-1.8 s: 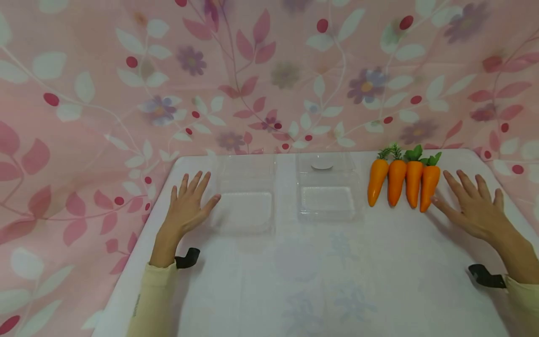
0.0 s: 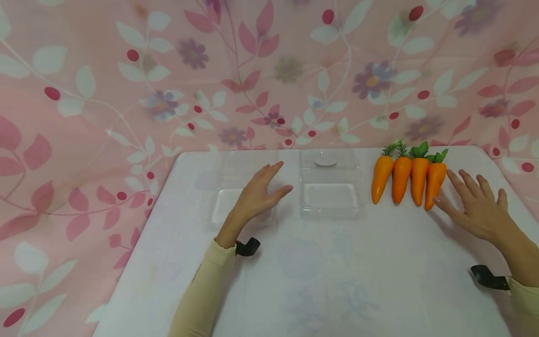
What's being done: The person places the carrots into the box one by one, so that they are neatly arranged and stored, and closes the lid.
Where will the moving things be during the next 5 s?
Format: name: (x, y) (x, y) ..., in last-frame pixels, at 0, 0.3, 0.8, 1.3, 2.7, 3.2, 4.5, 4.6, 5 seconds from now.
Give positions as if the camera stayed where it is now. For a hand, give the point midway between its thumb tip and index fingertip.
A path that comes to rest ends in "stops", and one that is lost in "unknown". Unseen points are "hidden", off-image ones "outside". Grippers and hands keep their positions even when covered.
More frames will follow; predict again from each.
left hand: (285, 175) (293, 176) (301, 177) (304, 181) (301, 184) stops

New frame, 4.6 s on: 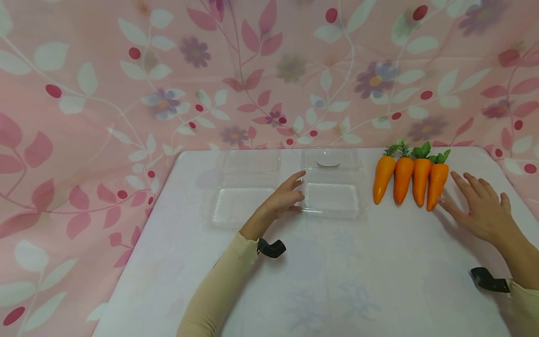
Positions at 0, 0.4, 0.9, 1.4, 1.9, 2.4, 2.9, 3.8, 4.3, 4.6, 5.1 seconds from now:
orange toy carrot: (437, 181) (437, 181) (437, 181) (437, 181) (440, 182) (442, 183) (447, 184) (442, 175) (412, 172) (396, 170) (374, 171)
right hand: (447, 187) (448, 183) (449, 183) (448, 188) (451, 191) (453, 193) (457, 194) (453, 182) (421, 179) (404, 177) (380, 178)

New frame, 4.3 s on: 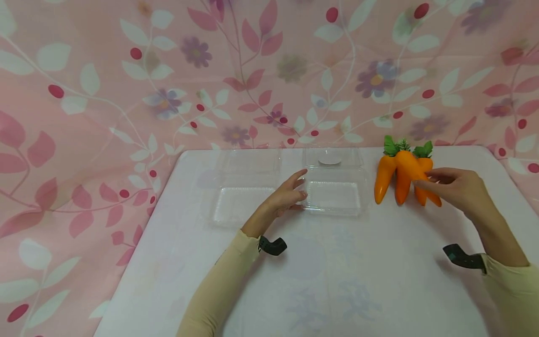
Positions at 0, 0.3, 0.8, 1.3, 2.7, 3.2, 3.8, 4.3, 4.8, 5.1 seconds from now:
orange toy carrot: (414, 171) (397, 169) (375, 170) (352, 173) (328, 192) stops
right hand: (423, 179) (405, 177) (381, 178) (357, 181) (335, 198) (334, 203) (338, 196) (353, 183) (369, 179) (387, 177)

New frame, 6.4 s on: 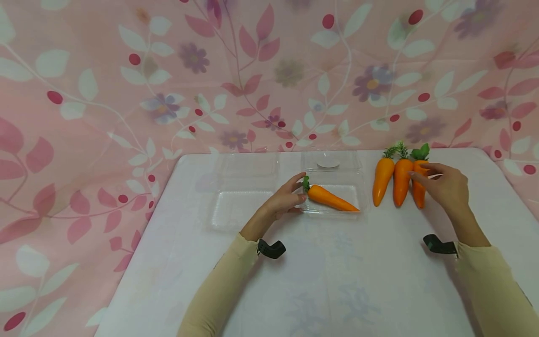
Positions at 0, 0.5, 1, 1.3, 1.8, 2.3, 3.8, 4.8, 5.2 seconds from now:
orange toy carrot: (420, 178) (422, 178) (426, 179) (427, 179) (435, 177) (422, 172) (356, 171) (331, 181) (330, 185)
right hand: (418, 170) (427, 171) (430, 178) (431, 180) (440, 177) (427, 172) (355, 169) (330, 182) (329, 187)

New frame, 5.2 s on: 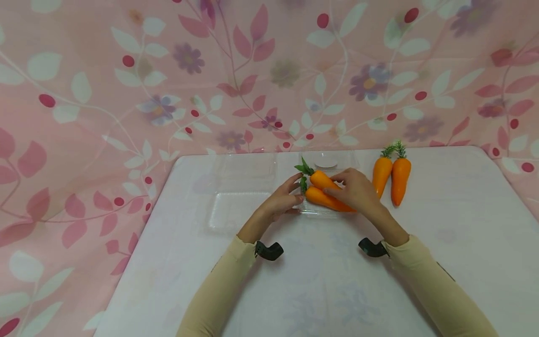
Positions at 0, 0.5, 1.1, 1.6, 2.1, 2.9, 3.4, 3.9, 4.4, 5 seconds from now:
right hand: (327, 187) (327, 191) (326, 192) (330, 185) (353, 166) (358, 165) (359, 161) (362, 160) (365, 169) (367, 176)

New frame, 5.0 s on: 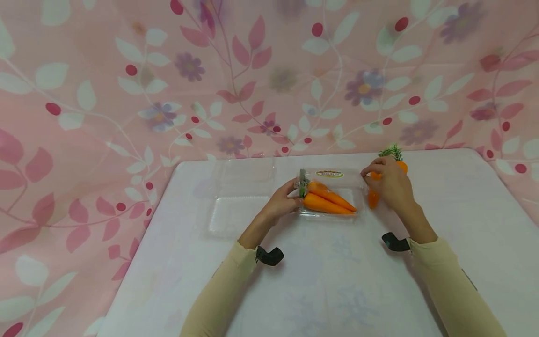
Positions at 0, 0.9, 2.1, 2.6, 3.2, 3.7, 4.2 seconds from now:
left hand: (301, 189) (296, 199) (302, 216) (299, 214) (299, 212) (304, 217) (303, 216)
right hand: (363, 178) (362, 180) (361, 180) (365, 184) (367, 209) (363, 210) (361, 212)

